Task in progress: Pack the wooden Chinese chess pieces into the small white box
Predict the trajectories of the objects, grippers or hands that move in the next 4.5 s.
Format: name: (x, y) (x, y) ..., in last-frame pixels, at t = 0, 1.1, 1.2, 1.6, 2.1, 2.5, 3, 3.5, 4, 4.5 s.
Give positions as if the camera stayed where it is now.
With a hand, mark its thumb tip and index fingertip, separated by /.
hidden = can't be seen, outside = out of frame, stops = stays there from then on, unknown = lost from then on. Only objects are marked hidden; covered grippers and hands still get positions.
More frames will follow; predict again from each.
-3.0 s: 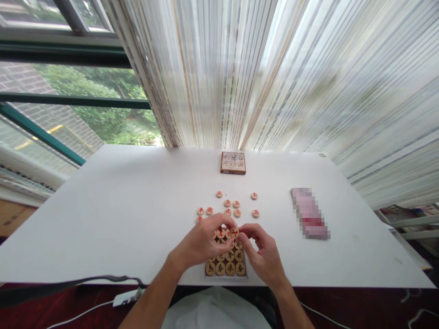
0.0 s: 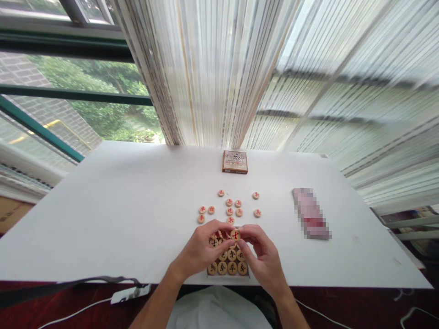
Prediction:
round wooden chess piece with red character: (235, 234) (233, 236) (233, 236) (242, 230) (238, 233) (230, 238) (228, 238) (224, 239) (224, 239) (210, 241)
left hand: (233, 241)/(234, 231) (230, 242)/(233, 232) (230, 242)/(234, 233) (219, 236)/(221, 230) (219, 239)/(222, 234) (230, 241)/(231, 234) (228, 239)/(233, 233) (226, 245)/(230, 230) (225, 246)/(228, 232) (210, 241)/(210, 237)
right hand: (241, 241)/(239, 233) (238, 243)/(234, 232) (238, 243)/(235, 233) (244, 237)/(244, 226) (240, 240)/(239, 227) (234, 248)/(228, 238) (232, 249)/(225, 238) (232, 247)/(225, 236) (232, 246)/(226, 236) (231, 248)/(226, 244)

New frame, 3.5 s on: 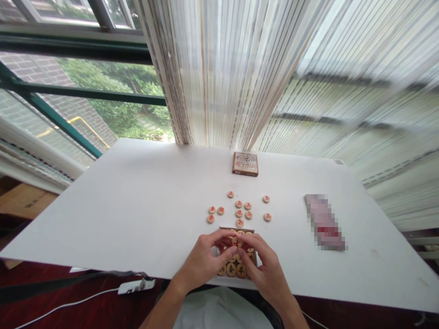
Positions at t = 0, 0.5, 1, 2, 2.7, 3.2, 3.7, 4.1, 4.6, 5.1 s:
round wooden chess piece with red character: (235, 240) (234, 241) (220, 242) (228, 249) (242, 246) (242, 243) (242, 242) (241, 247) (242, 261) (228, 246)
left hand: (237, 247)/(240, 232) (236, 248)/(239, 234) (220, 242)/(220, 237) (232, 253)/(230, 247) (217, 239)/(220, 233) (223, 240)/(226, 234) (222, 238)/(226, 233) (220, 237)/(225, 234) (216, 234)/(220, 233) (222, 246)/(224, 240)
right hand: (242, 250)/(236, 238) (242, 249)/(236, 237) (241, 250)/(236, 246) (237, 252)/(233, 247) (247, 250)/(242, 241) (243, 250)/(241, 238) (245, 251)/(241, 242) (242, 255)/(239, 241) (245, 265)/(244, 256) (230, 257)/(229, 243)

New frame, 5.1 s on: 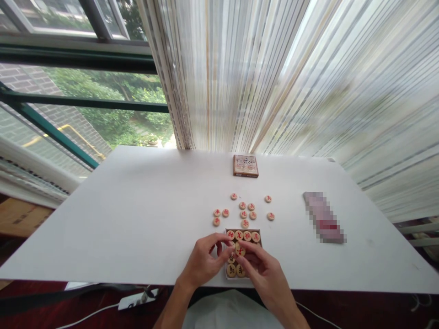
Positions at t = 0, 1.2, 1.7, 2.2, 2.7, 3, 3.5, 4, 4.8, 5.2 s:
round wooden chess piece with red character: (237, 247) (231, 253) (230, 250) (230, 248) stops
left hand: (231, 247)/(231, 241) (226, 255)/(228, 254) (226, 254)/(227, 255) (225, 253)/(228, 252) (225, 251)/(228, 252) (225, 252)/(228, 250) (225, 254)/(233, 250) stops
right hand: (240, 257)/(237, 244) (238, 254)/(233, 255) (235, 248)/(236, 256) (238, 258)/(230, 253) (233, 254)/(227, 250) (233, 252)/(229, 250) (247, 255)/(240, 250) (249, 261)/(241, 246) (251, 258)/(245, 243) (261, 253)/(257, 239)

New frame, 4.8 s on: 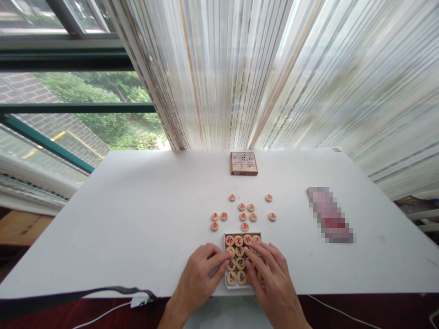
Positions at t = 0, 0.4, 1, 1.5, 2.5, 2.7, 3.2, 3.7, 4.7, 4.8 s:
left hand: (225, 262)/(234, 253) (225, 262)/(234, 253) (225, 260)/(233, 250) (224, 261)/(234, 251) (231, 258)/(232, 251) (232, 256)/(232, 252) (232, 255)/(232, 251) (217, 222)/(219, 217) (213, 216)/(216, 214) (212, 215)/(215, 213)
right hand: (252, 264)/(245, 249) (263, 259)/(258, 244) (263, 259)/(257, 248) (265, 259)/(259, 248) (276, 254)/(271, 245) stops

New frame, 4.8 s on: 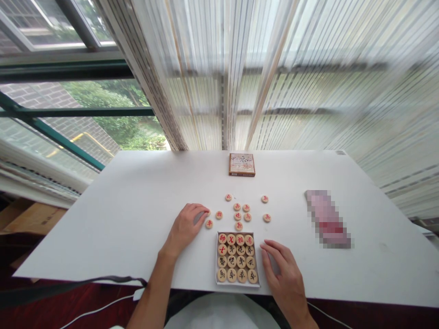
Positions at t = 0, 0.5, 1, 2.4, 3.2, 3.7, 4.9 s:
round wooden chess piece with red character: (206, 213) (205, 209) (208, 211) (252, 255) (249, 253) (248, 252) (231, 251)
left hand: (207, 214)/(210, 212) (207, 212)/(209, 207) (210, 216)/(212, 207) (254, 265)/(251, 256) (219, 258)/(221, 255) (220, 256)/(225, 251) (220, 254)/(225, 251)
right hand: (265, 254)/(262, 246) (266, 254)/(262, 246) (266, 255)/(261, 246) (258, 261)/(254, 250) (250, 260)/(249, 252) (246, 261)/(250, 252) (230, 251)/(231, 253)

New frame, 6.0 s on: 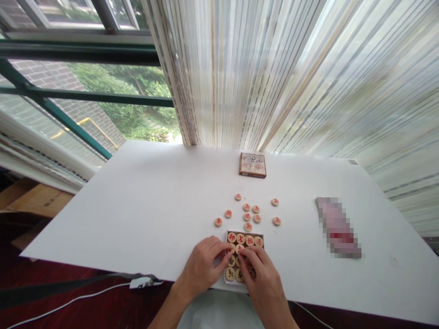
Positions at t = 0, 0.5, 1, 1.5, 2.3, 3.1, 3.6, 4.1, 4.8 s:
round wooden chess piece with red character: (218, 222) (218, 222) (218, 222) (218, 222) (218, 221) (218, 215) (218, 212) hidden hidden
round wooden chess piece with red character: (238, 197) (238, 197) (238, 197) (238, 197) (238, 197) (238, 197) (238, 197) (238, 197) (247, 202)
left hand: (229, 253)/(234, 249) (228, 252)/(234, 251) (231, 252)/(234, 249) (228, 251)/(228, 242) (218, 220)/(219, 213) (218, 220)/(220, 214) (220, 215)/(222, 208) (239, 199)/(240, 193) (247, 208)/(251, 199)
right hand: (243, 257)/(237, 252) (244, 257)/(237, 249) (249, 259)/(244, 251) (281, 252)/(279, 246) (284, 253)/(280, 247) stops

